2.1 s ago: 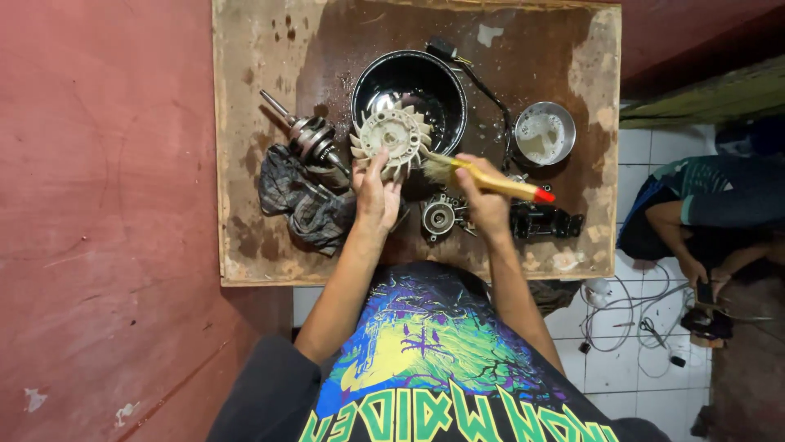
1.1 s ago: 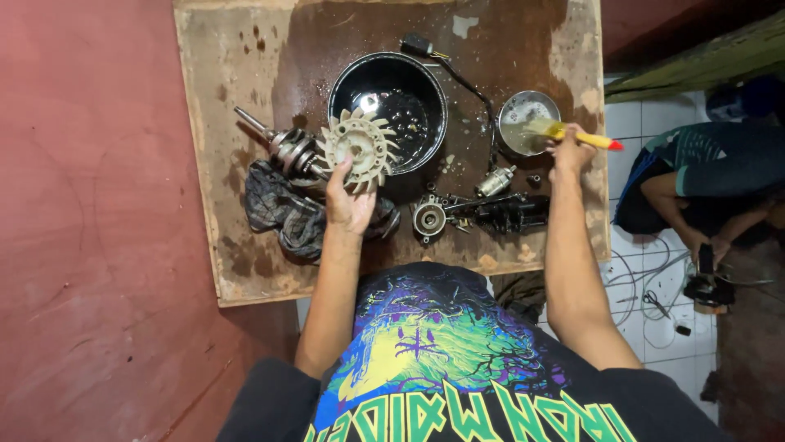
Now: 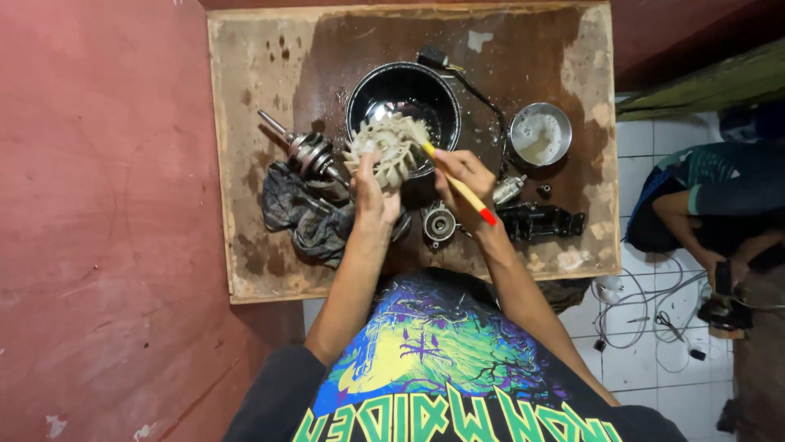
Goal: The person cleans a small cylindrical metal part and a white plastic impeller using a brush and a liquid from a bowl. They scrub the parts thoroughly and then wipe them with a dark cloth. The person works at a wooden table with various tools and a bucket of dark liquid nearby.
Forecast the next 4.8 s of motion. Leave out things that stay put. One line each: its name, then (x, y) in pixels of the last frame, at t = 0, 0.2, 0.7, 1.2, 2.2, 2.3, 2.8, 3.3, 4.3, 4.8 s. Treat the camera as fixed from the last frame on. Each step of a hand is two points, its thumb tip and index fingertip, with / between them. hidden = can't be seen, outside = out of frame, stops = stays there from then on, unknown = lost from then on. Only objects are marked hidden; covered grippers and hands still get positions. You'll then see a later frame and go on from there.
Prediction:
white plastic impeller: (385, 150) (375, 145) (384, 141) (392, 134) (380, 153) (378, 150) (376, 152) (380, 141) (416, 154) (408, 157)
yellow brush with red tip: (456, 180) (459, 181) (478, 163) (492, 155) (476, 163) (491, 154) (474, 165) (447, 185) (484, 153) (468, 166)
left hand: (371, 151)/(377, 140) (362, 147)/(370, 132) (372, 154)/(357, 148) (371, 145)/(367, 140) (385, 163)/(390, 168) (374, 149)/(383, 151) (365, 151)/(395, 133) (377, 159)/(403, 137) (413, 179)/(416, 173) (393, 168)/(425, 169)
right hand: (439, 168)/(438, 150) (443, 170)/(441, 154) (466, 155)/(469, 137) (475, 146)/(479, 127) (464, 147)/(462, 142) (483, 139)/(481, 132) (454, 150)/(456, 132) (423, 176)/(424, 155) (461, 137)/(455, 137) (442, 163)/(435, 161)

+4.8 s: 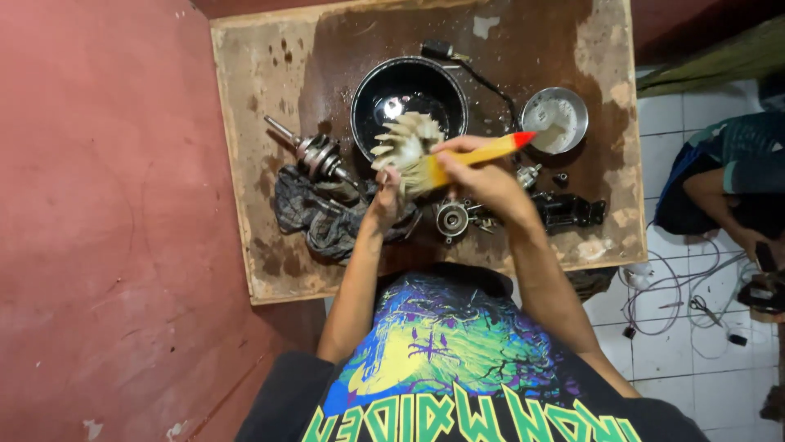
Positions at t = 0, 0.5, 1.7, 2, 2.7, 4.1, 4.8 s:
white plastic impeller: (408, 151) (419, 156) (417, 154) (414, 158) (411, 133) (374, 123) (395, 137)
yellow brush with red tip: (469, 157) (459, 162) (446, 171) (477, 161) (459, 154) (459, 164) (449, 179)
left hand: (394, 164)/(427, 161) (410, 166)/(428, 168) (386, 161)/(400, 177) (376, 149)/(405, 133) (388, 150)/(402, 133) (356, 144)/(381, 125) (388, 154)/(392, 137)
right hand: (441, 157)/(434, 154) (428, 161)/(421, 140) (414, 168)/(410, 148) (443, 160)/(434, 140) (427, 143)/(427, 122) (434, 151)/(434, 135) (424, 166)/(423, 153)

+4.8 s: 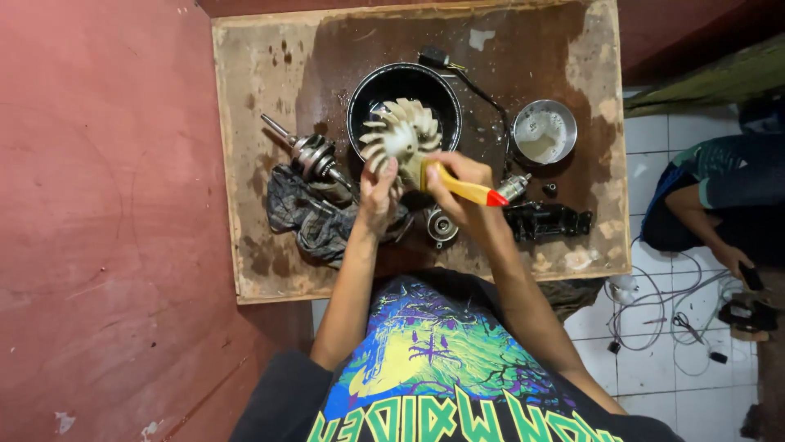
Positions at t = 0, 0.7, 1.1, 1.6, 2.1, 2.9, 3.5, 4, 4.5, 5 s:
white plastic impeller: (400, 144) (409, 142) (406, 153) (404, 183) (393, 174) (398, 151) (392, 156) (401, 198) (410, 203) (416, 207)
yellow brush with red tip: (454, 184) (491, 159) (468, 183) (572, 145) (559, 147) (587, 143) (571, 126) (581, 148) (579, 147) (580, 154)
left hand: (393, 160)/(396, 143) (396, 158)/(397, 143) (401, 171)/(403, 164) (392, 187)/(400, 188) (393, 187)/(388, 175) (398, 166)/(392, 147) (394, 163)/(382, 146) (391, 200)/(395, 186) (402, 203)/(408, 197) (406, 208)/(410, 200)
right hand: (429, 170)/(429, 158) (473, 141)/(471, 134) (448, 169)/(445, 163) (574, 134)/(570, 133) (552, 143)/(551, 140) (599, 132)/(581, 127) (558, 125)/(565, 131) (571, 141)/(573, 142) (574, 139)/(573, 131) (570, 139)/(565, 139)

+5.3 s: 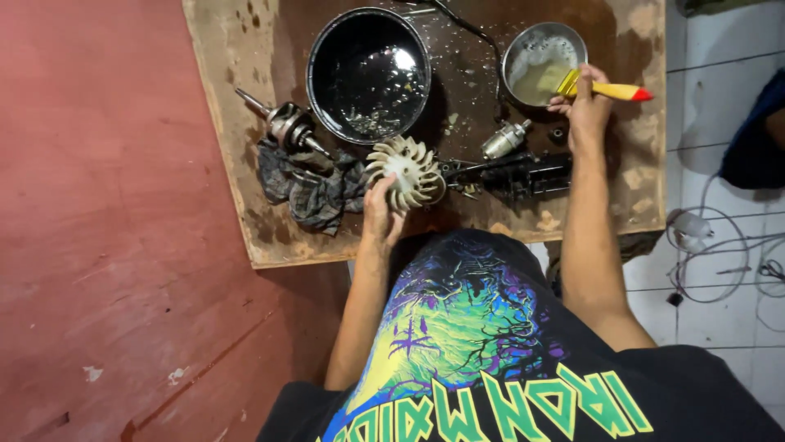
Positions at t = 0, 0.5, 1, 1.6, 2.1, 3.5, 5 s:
white plastic impeller: (402, 173) (412, 159) (412, 149) (411, 148) (399, 148) (377, 147) (298, 213)
yellow brush with red tip: (594, 87) (476, 163) (466, 174) (461, 182) (478, 156) (569, 71) (528, 76)
dark grey cloth: (325, 196) (325, 196) (325, 196) (325, 196) (325, 196) (325, 196) (327, 179)
left hand: (391, 175)/(396, 162) (407, 161)/(413, 153) (411, 161)/(411, 154) (406, 157)/(404, 149) (384, 152)/(388, 145) (362, 154)/(374, 146) (296, 228)/(298, 217)
right hand: (585, 70)/(580, 65) (443, 159)/(446, 146) (433, 165)/(434, 149) (436, 168)/(436, 160) (444, 145)/(445, 139) (547, 63)/(564, 59) (381, 178)/(385, 173)

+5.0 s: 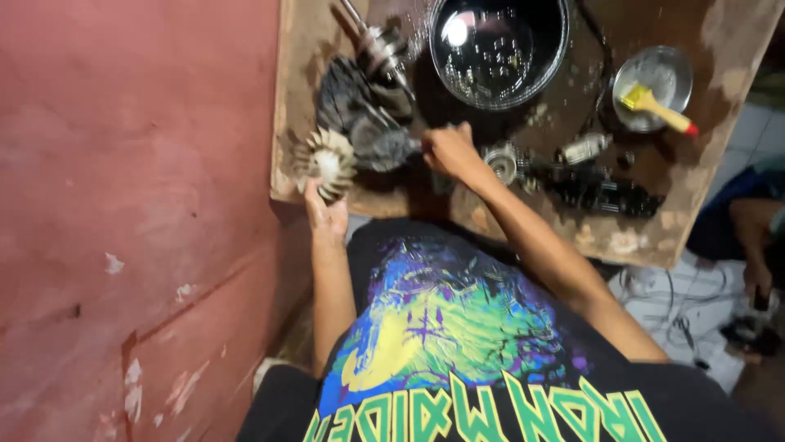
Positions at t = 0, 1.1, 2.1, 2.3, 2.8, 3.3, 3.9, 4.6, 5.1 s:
white plastic impeller: (325, 163) (407, 98) (349, 114) (397, 129) (385, 117) (387, 121) (378, 130) (387, 131) (389, 129)
dark grey cloth: (388, 138) (501, 93) (524, 83) (472, 85) (451, 113) (476, 99) (476, 87) (418, 108) (451, 90)
left hand: (320, 178)/(322, 167) (393, 107)/(382, 86) (297, 109)/(323, 98) (368, 110)/(380, 114) (355, 107)/(379, 112) (338, 93)/(382, 64) (340, 119)/(373, 67) (353, 119)/(399, 77) (351, 134)/(389, 71)
right hand: (432, 154)/(435, 150) (504, 135)/(477, 126) (516, 135)/(499, 105) (418, 132)/(413, 110) (421, 149)/(415, 130) (446, 144)/(445, 101) (507, 92)/(499, 68) (434, 156)/(431, 139) (459, 117)/(442, 100)

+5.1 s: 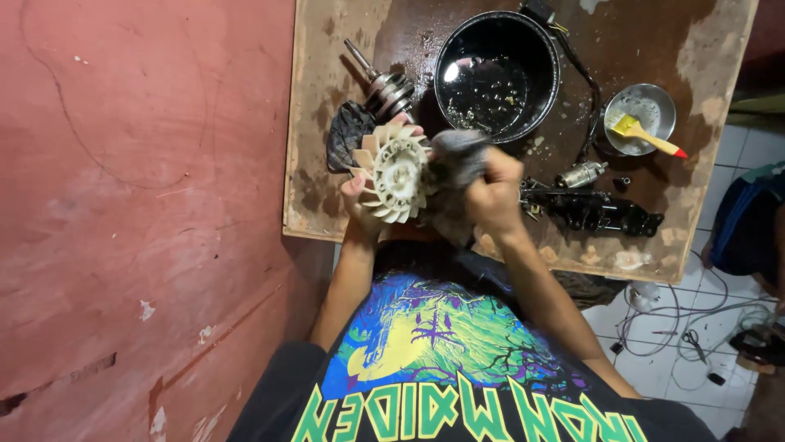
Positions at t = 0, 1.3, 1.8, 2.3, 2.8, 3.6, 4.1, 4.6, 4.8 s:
white plastic impeller: (392, 172) (392, 141) (393, 172) (396, 176) (453, 183) (447, 181) (409, 169) (423, 184) (420, 212)
dark grey cloth: (456, 169) (440, 169) (443, 163) (444, 182) (477, 214) (482, 182) (482, 198) (566, 180) (587, 169)
left hand: (358, 178)/(392, 118) (389, 158)/(381, 132) (373, 165)/(391, 144) (377, 192)/(405, 166) (456, 211)/(458, 163) (455, 220)/(443, 146) (419, 201)/(423, 158) (397, 214)/(426, 152) (379, 224)/(425, 165)
right hand: (458, 161)/(442, 146) (432, 179)/(449, 132) (416, 183)/(427, 137) (427, 213)/(420, 191) (461, 202)/(461, 163) (471, 206)/(468, 174) (499, 166)/(481, 161) (642, 168)/(607, 147) (675, 157)/(627, 131)

